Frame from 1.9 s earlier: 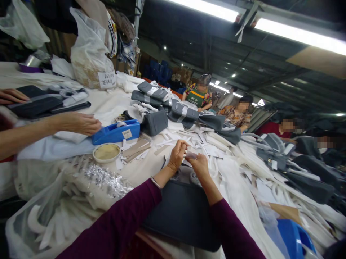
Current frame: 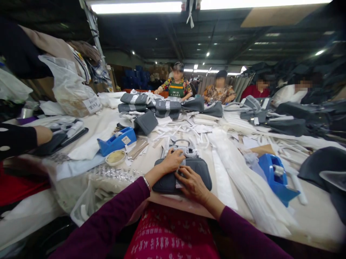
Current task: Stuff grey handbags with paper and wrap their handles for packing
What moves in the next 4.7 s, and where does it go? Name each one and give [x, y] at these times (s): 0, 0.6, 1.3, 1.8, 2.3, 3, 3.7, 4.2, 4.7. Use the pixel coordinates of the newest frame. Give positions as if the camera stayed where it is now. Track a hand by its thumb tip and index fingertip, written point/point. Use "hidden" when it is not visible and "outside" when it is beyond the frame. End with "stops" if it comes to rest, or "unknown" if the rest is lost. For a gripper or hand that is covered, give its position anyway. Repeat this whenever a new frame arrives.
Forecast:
translucent white paper strip: [180, 171] [181, 163] [181, 165] [181, 171] [183, 177] [181, 176] [180, 176] [179, 174] [178, 171]
left hand: [181, 160]/[185, 159] [176, 152]/[179, 153] [180, 151]/[181, 151] [181, 161]/[186, 160] [181, 179]/[188, 169] [183, 181]/[187, 166] [179, 182]/[186, 179] [180, 183]/[186, 177] [176, 183]/[184, 179]
right hand: [180, 187]/[174, 175] [184, 181]/[175, 174] [186, 180]/[176, 175] [185, 181]/[176, 176] [195, 202]/[192, 190] [182, 215]/[179, 217] [188, 212]/[180, 209] [172, 210]/[167, 210] [180, 176]/[178, 180]

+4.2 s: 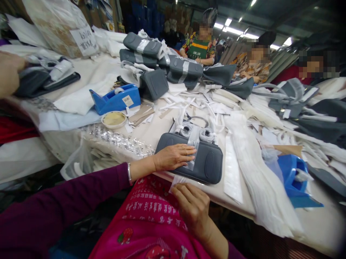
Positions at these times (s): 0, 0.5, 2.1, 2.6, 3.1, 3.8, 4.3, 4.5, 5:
translucent white paper strip: [190, 155] [190, 152] [195, 152] [197, 153] [194, 154] [190, 156] [189, 160] [189, 160] [191, 153]
piece of clear tape: hidden hidden hidden [321, 178] [311, 211] [189, 153] [184, 155] [184, 157] hidden
right hand: [177, 193]/[171, 191] [192, 158]/[189, 162] unknown

